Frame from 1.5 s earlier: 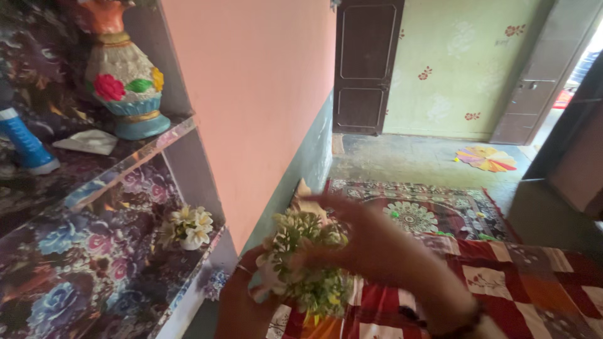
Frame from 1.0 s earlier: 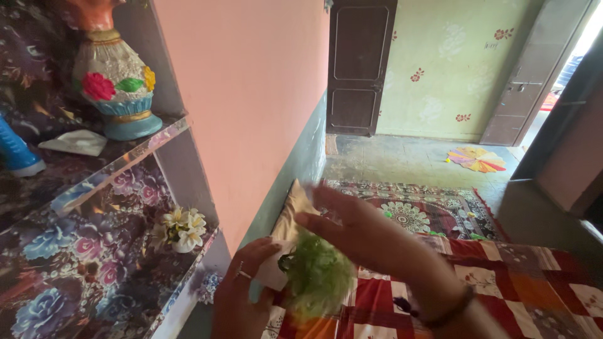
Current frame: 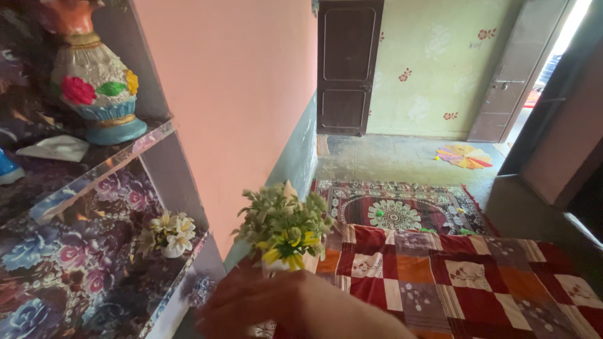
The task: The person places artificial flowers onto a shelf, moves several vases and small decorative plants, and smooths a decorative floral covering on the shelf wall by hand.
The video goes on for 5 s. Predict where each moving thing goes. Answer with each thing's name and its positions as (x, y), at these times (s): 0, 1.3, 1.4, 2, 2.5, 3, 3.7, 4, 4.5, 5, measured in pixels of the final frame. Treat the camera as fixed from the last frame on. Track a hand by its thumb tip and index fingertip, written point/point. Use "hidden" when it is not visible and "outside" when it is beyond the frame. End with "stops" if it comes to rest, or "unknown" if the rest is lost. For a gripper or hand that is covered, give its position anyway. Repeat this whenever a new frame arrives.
green artificial plant in square white pot: (283, 235) (282, 250) (273, 254) (289, 262) (247, 268) (242, 286) (223, 241) (214, 242) (204, 236) (183, 249)
left hand: (283, 276)/(273, 250) (281, 288)/(275, 257) (279, 292)/(275, 256) (280, 299)/(272, 263) (277, 295)/(271, 264) (265, 288)/(262, 261) (228, 295)/(219, 256) (210, 279)/(212, 256) (175, 280)/(207, 262) (158, 306)/(178, 289)
right hand: outside/(216, 322) (309, 178)/(293, 177) (290, 200)/(272, 256) (308, 190)/(353, 117) (260, 245)/(283, 198) (283, 259)/(274, 220) (253, 280)/(254, 251) (236, 284)/(234, 262) (237, 264)/(218, 248) (218, 285)/(202, 269)

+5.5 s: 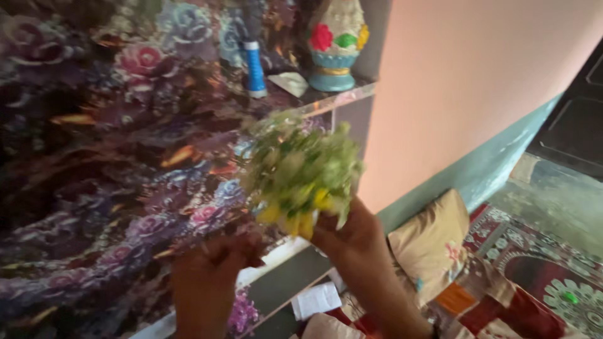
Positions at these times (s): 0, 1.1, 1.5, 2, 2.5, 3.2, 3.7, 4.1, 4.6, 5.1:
green artificial plant in square white pot: (301, 179) (144, 123) (152, 124) (147, 122) (149, 127) stops
left hand: (251, 242)/(252, 243) (141, 154)/(134, 140) (145, 160)/(146, 143) (140, 161)/(124, 159) (142, 178)/(110, 161) (193, 289)/(174, 266) outside/(121, 329) outside outside outside
right hand: (307, 236)/(309, 206) (176, 149)/(180, 148) (177, 155)/(184, 148) (170, 159)/(175, 140) (177, 183)/(183, 143) (249, 265)/(244, 234) (224, 309)/(216, 286) outside outside outside

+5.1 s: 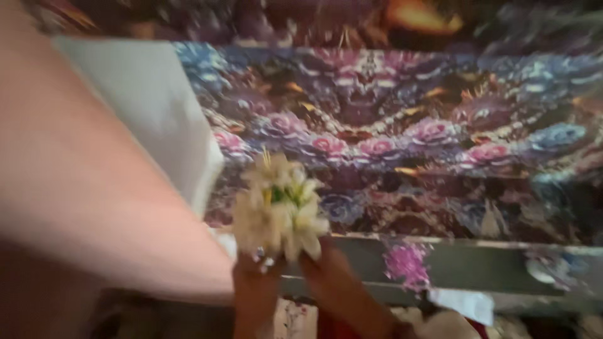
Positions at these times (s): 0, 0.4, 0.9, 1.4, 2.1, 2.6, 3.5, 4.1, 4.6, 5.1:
white artificial lilies in round white pot: (280, 209) (342, 260) (513, 268) (588, 298) outside outside outside outside outside outside
left hand: (283, 256)/(257, 227) (353, 305)/(326, 264) (561, 330)/(535, 254) outside outside outside outside outside outside outside
right hand: (301, 253)/(305, 233) outside/(396, 319) outside unknown

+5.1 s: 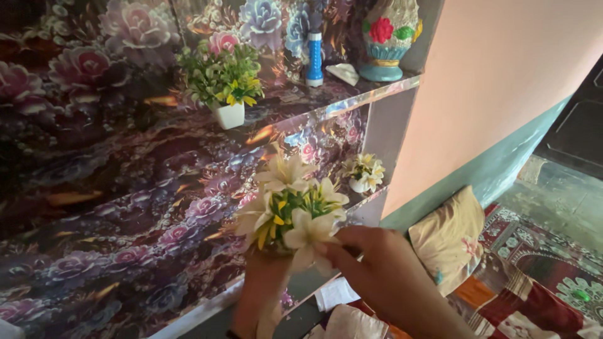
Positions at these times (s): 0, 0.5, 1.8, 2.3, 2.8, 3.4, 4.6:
white artificial lilies in round white pot: (290, 212) (284, 220) (272, 221) (265, 227) (257, 237) (254, 246) (171, 302)
left hand: (297, 245)/(289, 228) (293, 258)/(285, 233) (288, 267)/(272, 238) (288, 273)/(272, 243) (262, 270)/(252, 248) (250, 275)/(250, 254) (188, 327)/(169, 292)
right hand: (324, 251)/(339, 256) (340, 251)/(331, 243) (295, 275)/(290, 226) (287, 259)/(283, 241) (306, 222)/(304, 190) (294, 242)/(287, 200) (217, 282)/(209, 259)

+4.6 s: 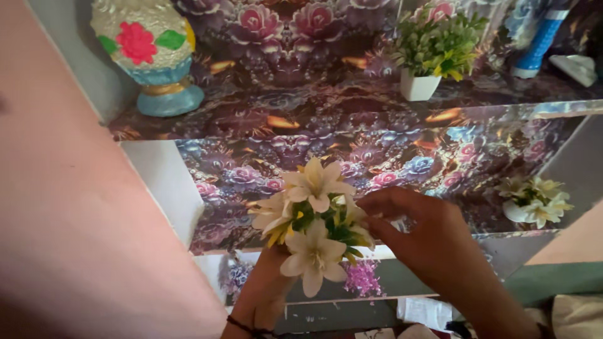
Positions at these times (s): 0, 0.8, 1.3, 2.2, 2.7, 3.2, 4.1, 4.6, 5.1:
white artificial lilies in round white pot: (311, 224) (240, 174) (207, 170) (346, 157) (412, 180) (430, 232) (407, 229) (375, 235) (326, 238)
left hand: (318, 250)/(310, 216) (279, 218)/(255, 187) (263, 208)/(239, 168) (377, 190)/(374, 151) (431, 209)/(434, 173) (456, 227)/(460, 194) (428, 222)/(430, 196) (397, 221)/(397, 197) (345, 226)/(344, 202)
right hand: (369, 224)/(365, 202) (305, 194)/(295, 151) (258, 225)/(245, 147) (430, 183)/(432, 173) outside/(560, 115) (544, 190)/(534, 161) (481, 227)/(487, 221) (475, 198)/(457, 195) (404, 195)/(383, 210)

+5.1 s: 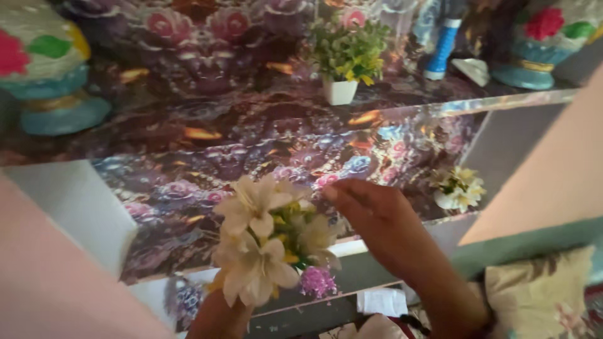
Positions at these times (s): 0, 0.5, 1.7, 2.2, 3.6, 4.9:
white artificial lilies in round white pot: (271, 240) (232, 238) (215, 184) (217, 219) (184, 240) (190, 244)
left hand: (289, 226)/(288, 202) (262, 271)/(256, 246) (254, 219)/(239, 208) (222, 253)/(218, 228) (183, 264)/(171, 251) (186, 262)/(174, 247)
right hand: (337, 191)/(321, 207) (262, 302)/(254, 247) (258, 214)/(240, 207) (243, 217)/(217, 226) (201, 269)/(203, 252) (205, 278)/(195, 261)

